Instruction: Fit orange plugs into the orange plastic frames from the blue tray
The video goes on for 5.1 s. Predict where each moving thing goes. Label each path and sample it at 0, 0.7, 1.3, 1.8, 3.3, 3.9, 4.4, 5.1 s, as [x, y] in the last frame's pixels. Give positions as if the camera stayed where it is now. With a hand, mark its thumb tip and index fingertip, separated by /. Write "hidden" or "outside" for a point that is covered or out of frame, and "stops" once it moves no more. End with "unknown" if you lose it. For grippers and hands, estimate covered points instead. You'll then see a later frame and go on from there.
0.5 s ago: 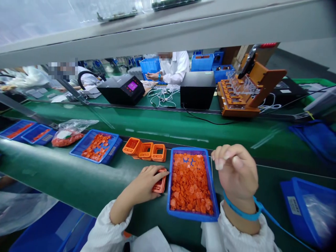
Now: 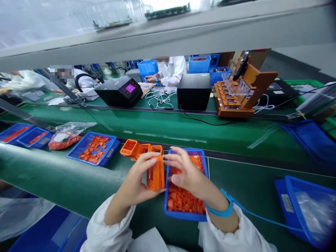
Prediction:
stack of orange plastic frames: [155, 174] [182, 171] [206, 149] [206, 148] [187, 162] [193, 164] [210, 159] [206, 159]
left hand: [162, 185]/[158, 160] [187, 188]/[178, 161] [192, 190]/[191, 188] [175, 161]/[180, 159] [169, 150]/[173, 154] [171, 149]/[180, 151] unknown
right hand: [170, 178]/[168, 150] [178, 189]/[170, 152] [199, 155]/[201, 132] [199, 157]/[207, 133] [180, 178]/[189, 151] [191, 187]/[203, 152] [223, 185]/[222, 147] [215, 182]/[216, 146]

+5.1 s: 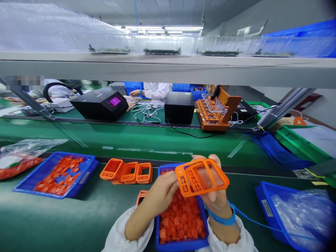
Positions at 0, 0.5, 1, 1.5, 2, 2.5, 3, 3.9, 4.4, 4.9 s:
stack of orange plastic frames: [202, 177] [187, 179] [178, 181] [174, 182] [188, 178] [191, 176] [185, 180] [184, 181] stops
left hand: [183, 184]/[190, 186] [177, 179]/[176, 179] [170, 170]/[174, 170] [172, 170]/[176, 175] [179, 177]/[180, 172] [169, 168]/[174, 173] [166, 168]/[169, 174] [173, 209]/[169, 163] [171, 211]/[169, 164] [175, 212]/[170, 162]
right hand: [212, 201]/[206, 161] [191, 202]/[193, 164] [179, 204]/[183, 170] [171, 205]/[179, 173] [185, 197]/[194, 170] [190, 194]/[200, 169] [184, 202]/[191, 173] [192, 201]/[198, 170] [192, 204]/[196, 171] [189, 208]/[191, 173]

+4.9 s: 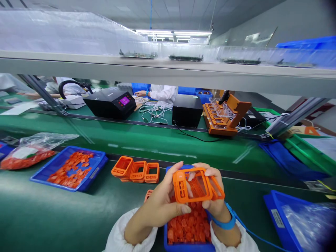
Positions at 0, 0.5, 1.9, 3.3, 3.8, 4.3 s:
stack of orange plastic frames: [197, 185] [197, 187] [216, 172] [203, 188] [226, 182] [221, 183]
left hand: [190, 214]/[182, 164] [190, 214]/[186, 171] [192, 185]/[195, 185] [187, 180]/[191, 182] [189, 203]/[193, 206] [201, 203]/[210, 205]
right hand: [205, 210]/[205, 176] [206, 215]/[204, 177] [227, 182]/[222, 160] [202, 213]/[213, 180] [249, 192]/[241, 168] [243, 188]/[232, 165]

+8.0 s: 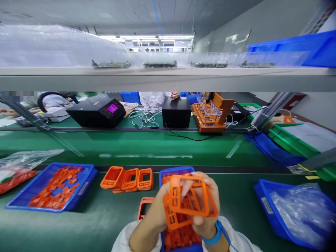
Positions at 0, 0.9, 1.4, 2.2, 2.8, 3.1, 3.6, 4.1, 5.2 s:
stack of orange plastic frames: [189, 200] [215, 175] [213, 175] [178, 182] [198, 186] [193, 187] [186, 181] [186, 180] [41, 245]
left hand: [185, 190]/[190, 183] [152, 183]/[142, 163] [159, 187]/[150, 164] [172, 197]/[156, 168] [186, 197]/[182, 174] [186, 199]/[181, 174] [185, 192]/[178, 169] [184, 192]/[176, 168] [53, 244]/[36, 238]
right hand: [200, 227]/[202, 178] [240, 176]/[220, 157] [238, 178]/[218, 157] [216, 210]/[205, 166] [303, 233]/[256, 188] [278, 234]/[242, 193] [246, 194]/[228, 177] [236, 200]/[218, 179] [215, 167]/[209, 158]

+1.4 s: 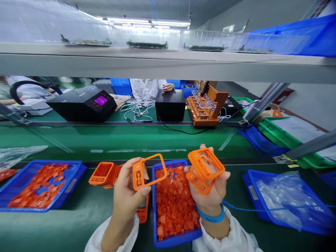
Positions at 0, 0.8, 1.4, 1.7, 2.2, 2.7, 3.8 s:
stack of orange plastic frames: [205, 169] [170, 177] [190, 180] [185, 181] [178, 176] [178, 174] [23, 247]
left hand: [151, 183]/[141, 160] [164, 191]/[147, 163] [179, 190]/[175, 168] [179, 192]/[173, 168] [178, 186]/[171, 163] [177, 185]/[169, 163] [39, 244]/[19, 239]
right hand: [229, 171]/[210, 151] [207, 204]/[197, 160] [289, 222]/[246, 180] [266, 225]/[232, 185] [237, 187]/[220, 169] [227, 193]/[210, 172] [207, 160]/[202, 152]

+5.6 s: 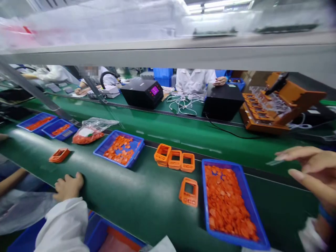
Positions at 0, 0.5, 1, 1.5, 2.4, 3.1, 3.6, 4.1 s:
stack of orange plastic frames: [189, 192] [189, 192] [193, 195] [207, 195] [312, 182] outside [298, 179] [281, 180]
left hand: [86, 170]/[74, 175] [166, 204]/[160, 188] [182, 205]/[195, 178] [198, 202]/[201, 172] [232, 203]/[230, 180] [246, 177]/[251, 176] [236, 162]/[225, 162] [240, 160]/[229, 164]

